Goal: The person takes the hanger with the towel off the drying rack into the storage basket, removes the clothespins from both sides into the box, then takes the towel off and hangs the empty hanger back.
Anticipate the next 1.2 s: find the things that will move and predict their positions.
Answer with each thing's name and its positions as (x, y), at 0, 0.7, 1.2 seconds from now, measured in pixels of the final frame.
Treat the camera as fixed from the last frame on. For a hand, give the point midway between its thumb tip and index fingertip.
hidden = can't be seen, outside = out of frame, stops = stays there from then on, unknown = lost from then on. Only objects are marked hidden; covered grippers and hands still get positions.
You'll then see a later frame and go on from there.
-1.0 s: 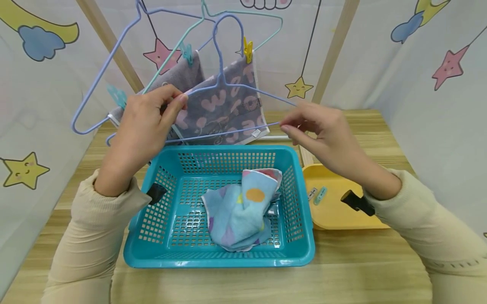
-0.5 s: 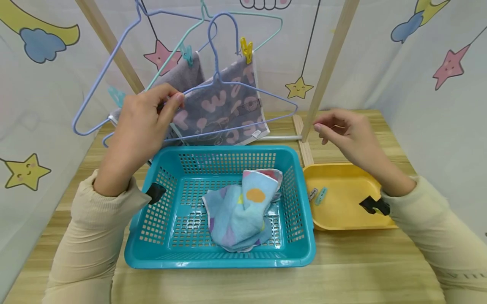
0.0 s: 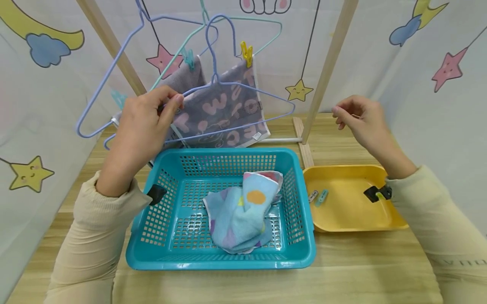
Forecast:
lavender-blue wire hanger: (215, 82) (216, 68) hidden
left hand: (180, 104) (178, 92) unknown
right hand: (327, 111) (332, 52) unknown

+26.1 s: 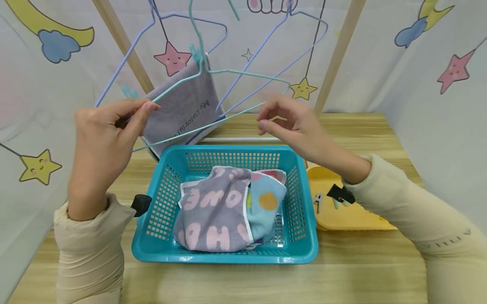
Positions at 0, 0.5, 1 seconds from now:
mint green wire hanger: (205, 70) (195, 80) hidden
left hand: (153, 108) (142, 117) unknown
right hand: (256, 123) (300, 112) unknown

